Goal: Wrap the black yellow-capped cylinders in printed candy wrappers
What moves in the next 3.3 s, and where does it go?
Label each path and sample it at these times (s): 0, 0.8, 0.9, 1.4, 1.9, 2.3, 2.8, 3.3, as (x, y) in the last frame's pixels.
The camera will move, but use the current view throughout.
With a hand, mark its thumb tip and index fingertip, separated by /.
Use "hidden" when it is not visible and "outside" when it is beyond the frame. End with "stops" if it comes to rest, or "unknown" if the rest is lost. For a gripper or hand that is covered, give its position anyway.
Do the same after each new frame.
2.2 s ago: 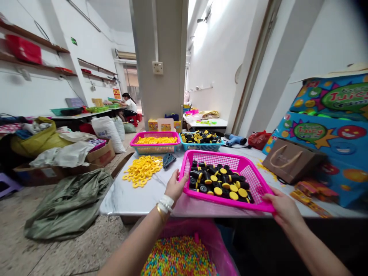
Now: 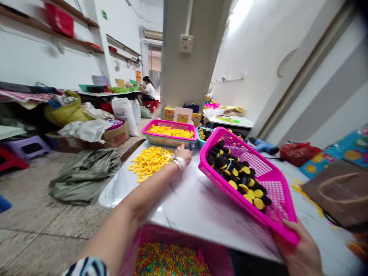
pink perforated plastic basket: (246, 182) (234, 204) (235, 205) (230, 153) (233, 151) (231, 145) (239, 143) hidden
batch of black yellow-capped cylinders: (237, 175) (228, 206) (229, 208) (227, 154) (229, 151) (222, 162) (220, 167) (219, 170)
right hand: (280, 220)/(281, 205) (285, 232)/(278, 231) (282, 231)/(276, 230) (254, 180)/(257, 174) (257, 178)/(259, 172) (256, 168)/(257, 166) (260, 167)/(262, 164) unknown

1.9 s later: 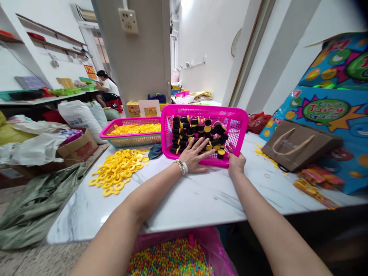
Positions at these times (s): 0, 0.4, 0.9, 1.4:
pink perforated plastic basket: (204, 135) (201, 130) (207, 126) hidden
batch of black yellow-capped cylinders: (199, 136) (195, 149) (194, 153) (192, 158)
left hand: (209, 171)/(216, 151) (209, 169)/(217, 154) (214, 174)/(212, 161) (218, 190)/(220, 181)
right hand: (227, 154)/(228, 148) (224, 146)/(226, 143) (228, 144)/(229, 141) unknown

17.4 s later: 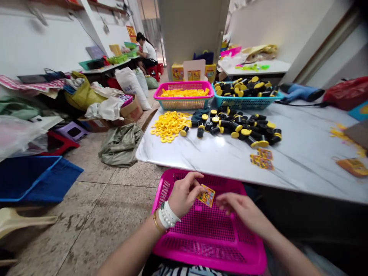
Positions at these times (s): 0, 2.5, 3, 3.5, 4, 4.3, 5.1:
printed candy wrapper: (206, 195) (198, 186) (199, 184) (199, 183) (204, 172) (204, 172) (195, 170)
left hand: (202, 186)/(204, 178) (198, 190)/(193, 194) unknown
right hand: (222, 199)/(214, 207) (205, 188)/(203, 192) unknown

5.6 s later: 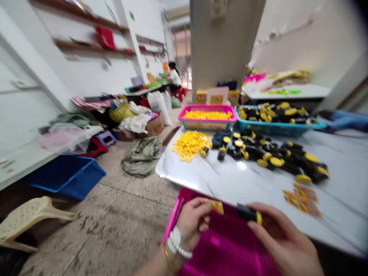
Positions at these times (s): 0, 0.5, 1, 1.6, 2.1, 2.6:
pink perforated plastic basket: (221, 242) (221, 242) (221, 242) (221, 242) (221, 242) (203, 268)
printed candy wrapper: (216, 206) (232, 230) (229, 229) (225, 237) (225, 245) (232, 248)
black yellow-capped cylinder: hidden (247, 238) (243, 240) (231, 243) (231, 248) (238, 254)
left hand: (218, 216)/(215, 219) (231, 228)/(225, 228) (227, 224)/(225, 228) (234, 244)/(230, 236) (234, 250)/(234, 239) outside

